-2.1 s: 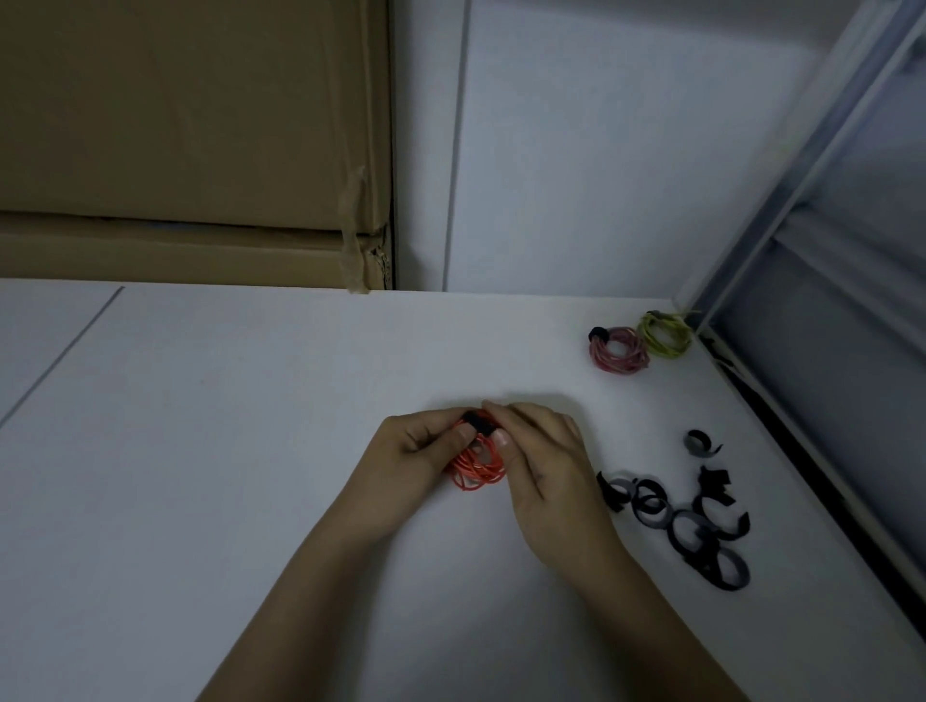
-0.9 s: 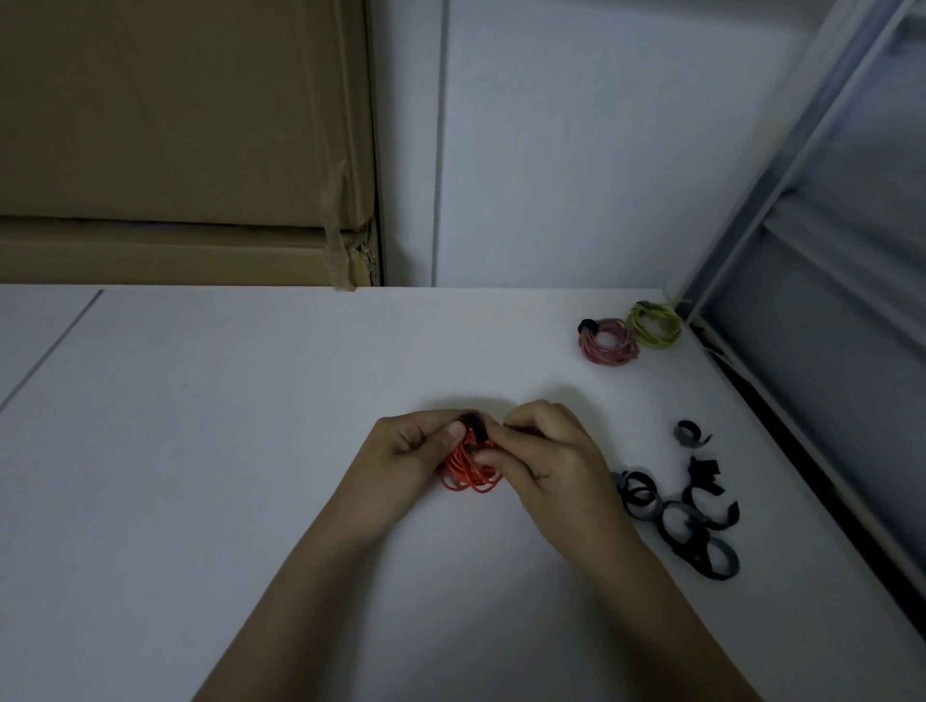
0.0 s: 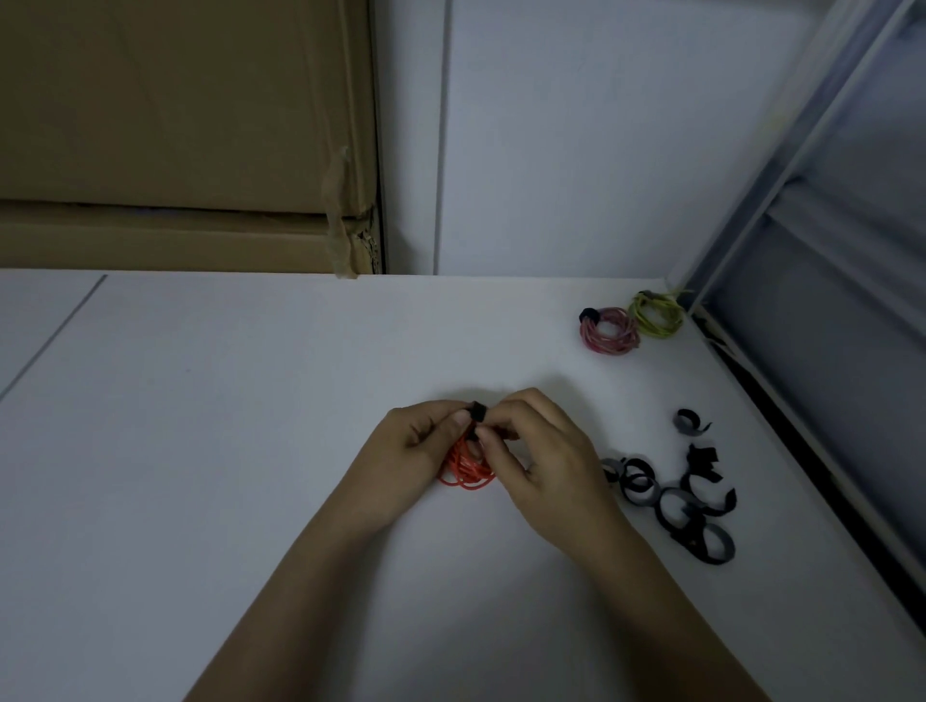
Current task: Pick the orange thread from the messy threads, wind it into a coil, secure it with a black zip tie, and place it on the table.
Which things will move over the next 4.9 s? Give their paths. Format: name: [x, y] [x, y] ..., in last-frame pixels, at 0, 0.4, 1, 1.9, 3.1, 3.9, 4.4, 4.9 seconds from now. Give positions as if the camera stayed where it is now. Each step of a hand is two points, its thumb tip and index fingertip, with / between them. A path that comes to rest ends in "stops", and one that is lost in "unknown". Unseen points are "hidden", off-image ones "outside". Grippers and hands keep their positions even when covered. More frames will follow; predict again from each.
orange thread coil: [466, 459] [480, 461] [495, 450] [469, 442] [479, 436] [482, 404] [530, 342] [519, 333]
black strap tie: [476, 417] [490, 417] [515, 409] [481, 407] [488, 408] [476, 387] [532, 326] hidden
left hand: [463, 411]/[493, 424] [478, 428]/[509, 432] [492, 424]/[496, 406] [466, 408]/[472, 410] [481, 421]/[491, 416] [466, 392]/[470, 381] [517, 332]/[513, 332] [533, 341]/[518, 309]
right hand: [485, 422]/[482, 426] [492, 419]/[492, 420] [503, 403]/[498, 406] [488, 419]/[475, 401] [492, 419]/[485, 402] [505, 395]/[480, 369] [630, 339]/[618, 363] [598, 325]/[620, 306]

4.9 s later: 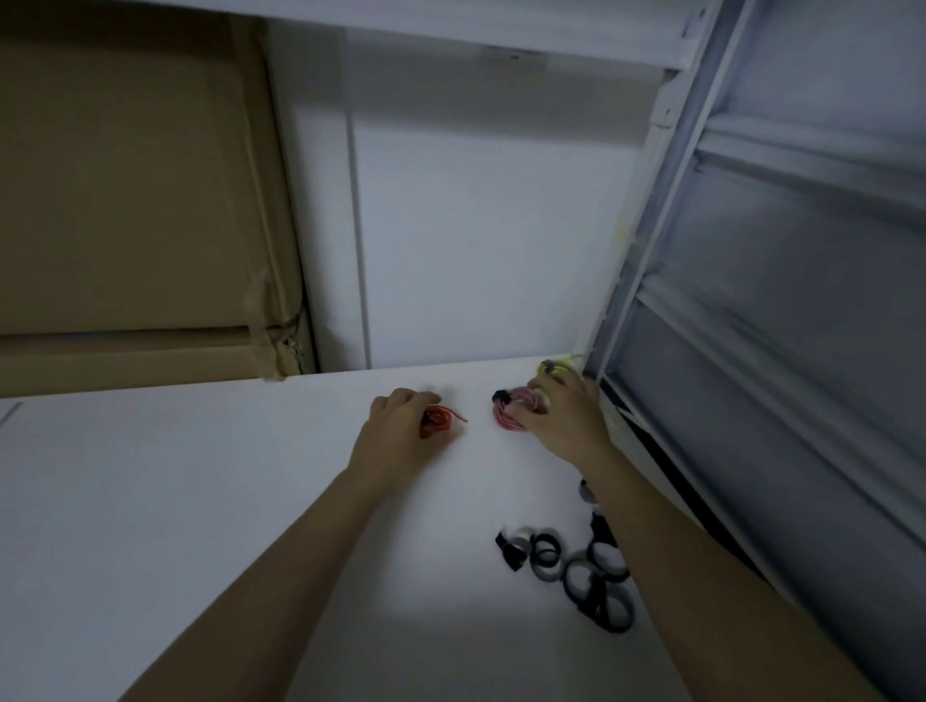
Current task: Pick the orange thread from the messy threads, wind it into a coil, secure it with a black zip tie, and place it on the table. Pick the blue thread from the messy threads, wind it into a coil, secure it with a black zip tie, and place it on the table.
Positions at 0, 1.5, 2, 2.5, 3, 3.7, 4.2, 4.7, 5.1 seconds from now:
orange thread coil: [437, 420] [461, 390] stops
left hand: [449, 428]/[435, 397] outside unknown
right hand: [508, 406]/[528, 385] outside unknown

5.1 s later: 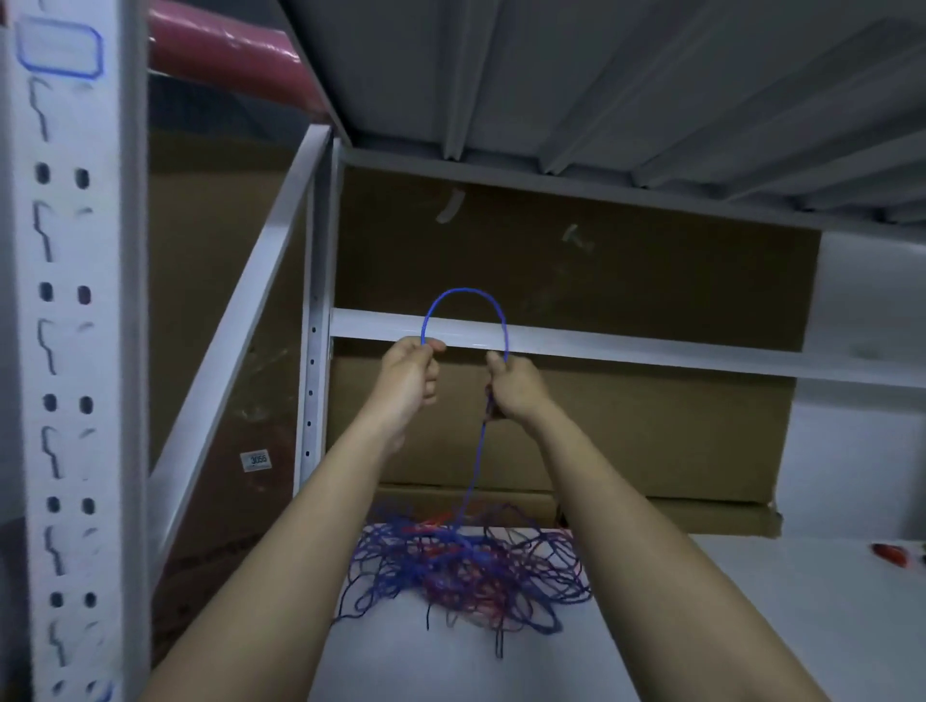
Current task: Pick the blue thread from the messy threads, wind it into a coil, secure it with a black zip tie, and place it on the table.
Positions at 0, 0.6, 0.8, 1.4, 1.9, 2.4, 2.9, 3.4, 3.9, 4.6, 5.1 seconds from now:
blue thread: [469, 291] [438, 318] [406, 407] [392, 503] [444, 498] [411, 477] [400, 474] [393, 471] [379, 480] [407, 481] [368, 481]
tangle of red and dark blue threads: [466, 572] [442, 625] stops
left hand: [425, 349]/[444, 349] [383, 372]/[402, 373] [370, 404]/[389, 403] [404, 489]/[416, 494] [433, 496]/[447, 523] [393, 479]/[413, 485] [385, 461]/[405, 473] [398, 462]/[412, 454] [404, 480]/[404, 489] [405, 461]/[421, 477] [372, 462]/[389, 468]
right hand: [503, 339]/[491, 370] [479, 352]/[472, 341] [458, 437]/[447, 422] [439, 547]/[426, 541] [472, 486]/[467, 482] [447, 490]/[431, 490] [447, 494]/[439, 487] [409, 525]/[399, 527] [438, 512]/[451, 523] [421, 509]/[419, 477] [407, 520]/[398, 528]

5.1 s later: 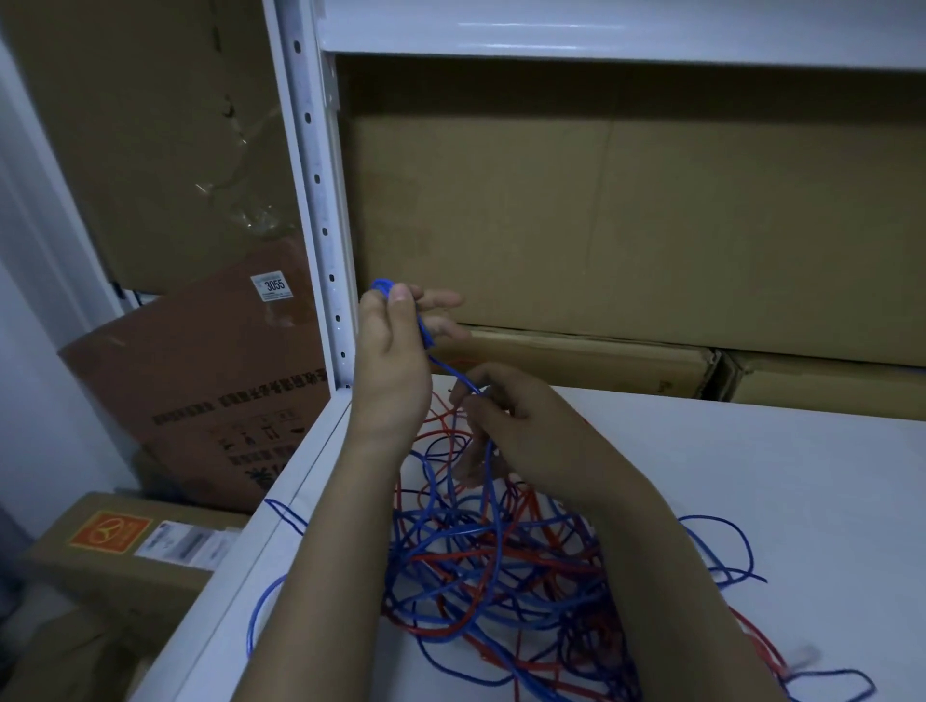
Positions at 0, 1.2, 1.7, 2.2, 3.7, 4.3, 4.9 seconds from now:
blue thread: [411, 318] [532, 388] [455, 354] [335, 9] [324, 583] [464, 605] [488, 565]
left hand: [395, 284]/[427, 297] [510, 326]/[545, 396] [425, 257]/[475, 303] outside [332, 573]/[341, 588] [460, 626]/[449, 666] [487, 604]/[470, 630]
right hand: [464, 391]/[448, 403] [535, 441]/[524, 449] [468, 463]/[467, 487] [522, 335]/[463, 359] outside [514, 636]/[522, 599] [538, 570]/[543, 556]

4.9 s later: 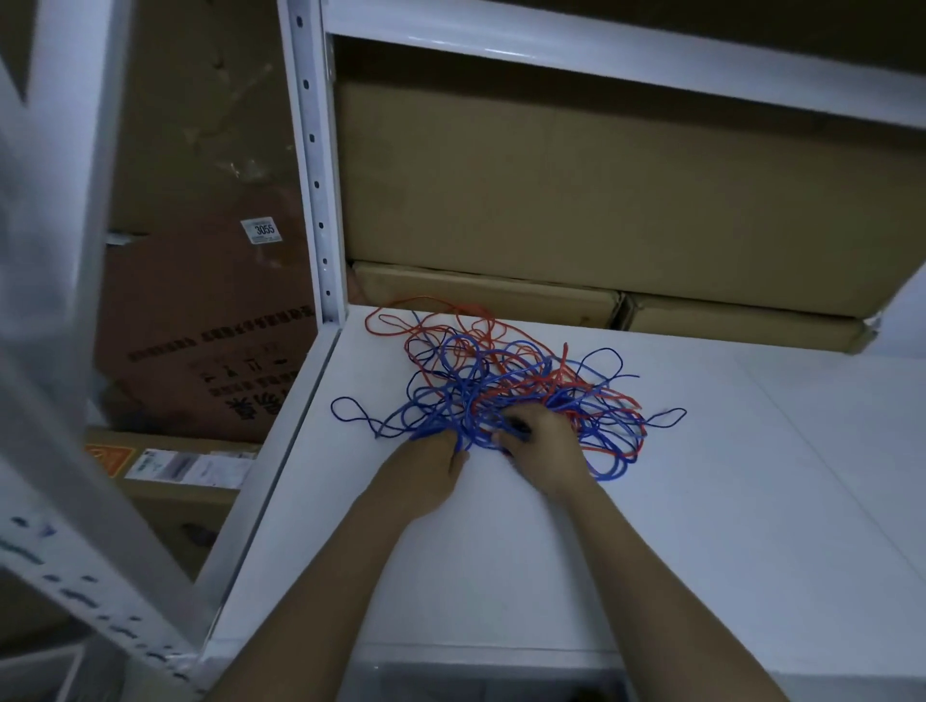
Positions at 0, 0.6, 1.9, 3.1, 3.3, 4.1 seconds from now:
blue thread: [463, 428] [455, 403] [483, 162] outside outside [453, 192]
tangle of red and dark blue threads: [506, 384] [506, 384] [519, 426] [547, 425] [550, 414] [540, 462]
left hand: [465, 447]/[453, 464] [467, 405]/[444, 423] [505, 169]/[494, 200] outside outside [447, 125]/[471, 135]
right hand: [495, 431]/[497, 424] [543, 368]/[542, 369] [573, 217]/[592, 216] outside [650, 24]/[640, 51] [471, 326]/[490, 319]

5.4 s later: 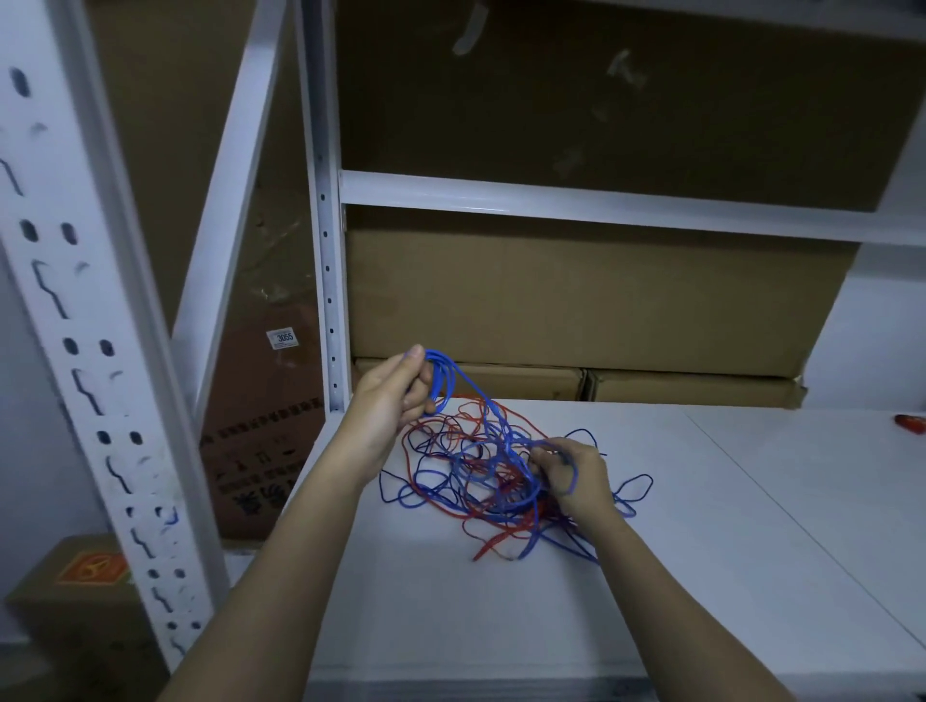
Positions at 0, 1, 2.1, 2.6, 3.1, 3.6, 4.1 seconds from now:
blue thread: [443, 381] [424, 405] [460, 474] [448, 348] [451, 381] [455, 336] [453, 376]
tangle of red and dark blue threads: [492, 475] [492, 475] [492, 475] [490, 468] [486, 502] [491, 465] [487, 489]
left hand: [419, 348]/[429, 379] [416, 375]/[437, 374] [477, 482]/[453, 499] [417, 313]/[420, 344] [459, 351]/[445, 380] [421, 303]/[427, 336] [450, 350]/[452, 375]
right hand: [536, 451]/[528, 456] [468, 494]/[455, 470] [505, 520]/[502, 497] [554, 361]/[545, 349] [475, 414]/[476, 438] [577, 338]/[554, 326] [496, 395]/[504, 379]

